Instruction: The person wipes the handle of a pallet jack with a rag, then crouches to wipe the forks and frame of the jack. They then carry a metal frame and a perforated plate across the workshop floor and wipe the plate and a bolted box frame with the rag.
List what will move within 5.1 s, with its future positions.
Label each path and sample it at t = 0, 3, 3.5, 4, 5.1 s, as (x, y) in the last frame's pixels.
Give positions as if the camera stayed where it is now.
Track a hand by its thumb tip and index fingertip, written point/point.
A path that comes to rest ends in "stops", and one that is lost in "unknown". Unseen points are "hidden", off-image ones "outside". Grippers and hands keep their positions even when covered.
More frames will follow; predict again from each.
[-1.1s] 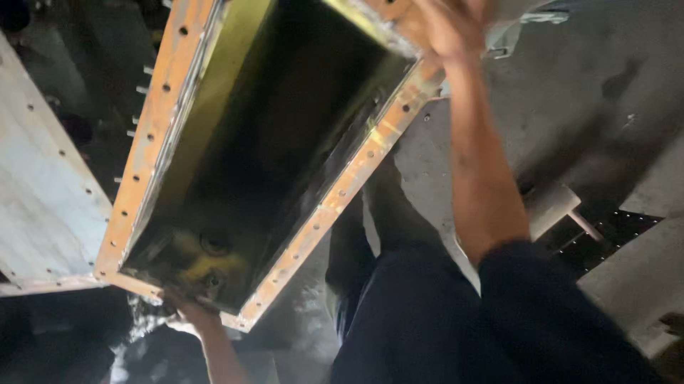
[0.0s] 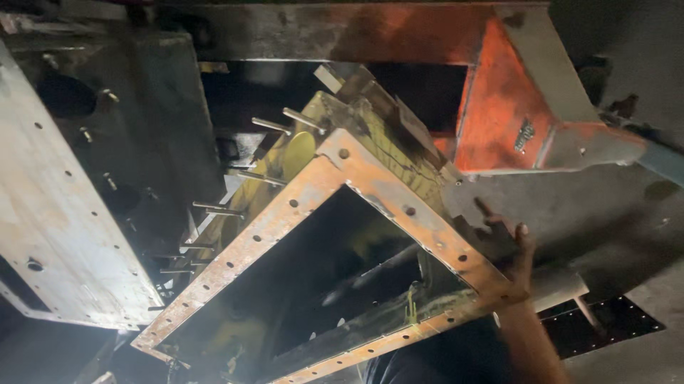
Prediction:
open metal tank with orange flange: (321, 267) (316, 219) (297, 223) (353, 212) (370, 214)
dirty patterned rag: hidden (343, 344) (244, 317) (315, 291) (280, 255)
left hand: (168, 350)/(169, 356) (353, 312)/(345, 303) (261, 306)/(256, 298) (341, 278)/(303, 290) (308, 251)/(276, 247)

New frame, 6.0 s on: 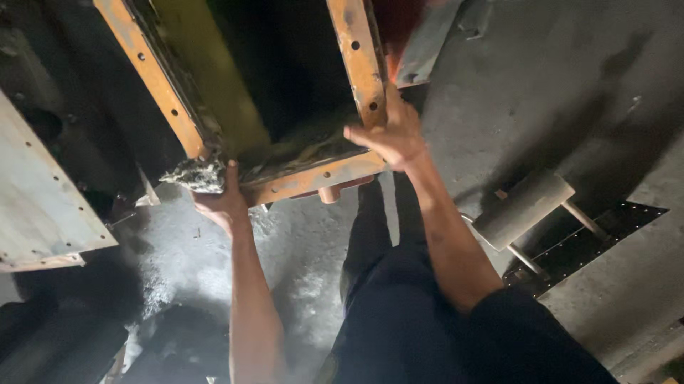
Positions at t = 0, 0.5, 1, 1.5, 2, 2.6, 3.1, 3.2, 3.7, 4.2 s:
open metal tank with orange flange: (251, 59) (216, 50) (268, 68) (235, 19) (203, 53) (259, 74) (218, 30) (204, 35) (163, 18) (195, 58)
dirty patterned rag: (198, 175) (151, 170) (201, 154) (209, 175) (151, 167) (224, 182) (214, 188) (171, 171) (143, 155) (154, 133)
left hand: (232, 162)/(207, 163) (187, 152)/(146, 158) (234, 150)/(198, 161) (236, 158)/(210, 171) (189, 149)/(148, 153) (253, 164)/(224, 174) (219, 173)/(208, 173) (197, 149)/(174, 155) (179, 138)/(152, 140) (175, 126)/(141, 126)
right hand: (346, 130)/(375, 87) (313, 146)/(331, 122) (351, 98)/(358, 71) (354, 110)/(358, 68) (314, 133)/(318, 97) (372, 98)/(372, 63) (373, 127)/(382, 100) (348, 120)/(355, 93) (285, 109)/(292, 94) (296, 103)/(296, 73)

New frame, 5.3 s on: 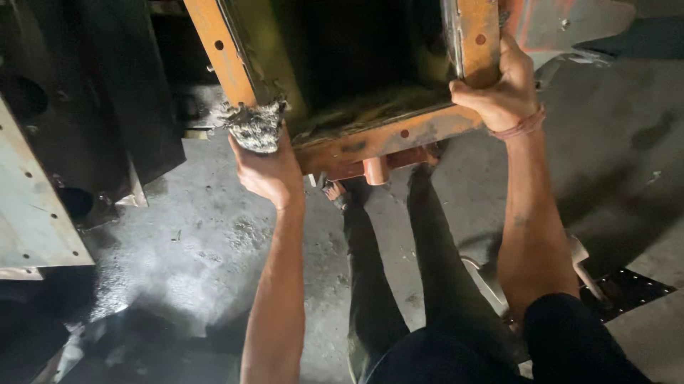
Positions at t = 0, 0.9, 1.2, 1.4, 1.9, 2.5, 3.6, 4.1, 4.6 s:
open metal tank with orange flange: (347, 37) (360, 95) (347, 80) (351, 65) (321, 1) (360, 3) stops
dirty patterned rag: (254, 126) (260, 156) (249, 140) (250, 133) (201, 98) (338, 241) (619, 317) (597, 307) (577, 298)
perforated plate with attached cylinder: (593, 283) (593, 283) (593, 283) (593, 283) (593, 283) (593, 283) (573, 333) (472, 291) (506, 303)
left hand: (285, 123)/(236, 128) (283, 150)/(244, 143) (269, 138)/(234, 128) (263, 130)/(216, 116) (227, 113)/(203, 95) (350, 243)/(335, 246) (627, 332)/(609, 312) unknown
right hand: (453, 88)/(469, 49) (443, 157)/(460, 122) (429, 164)/(447, 150) (424, 166)/(449, 132) (404, 158)/(447, 125) (422, 327)/(426, 328) (507, 367)/(494, 361) (475, 342)/(460, 326) (458, 338)/(444, 337)

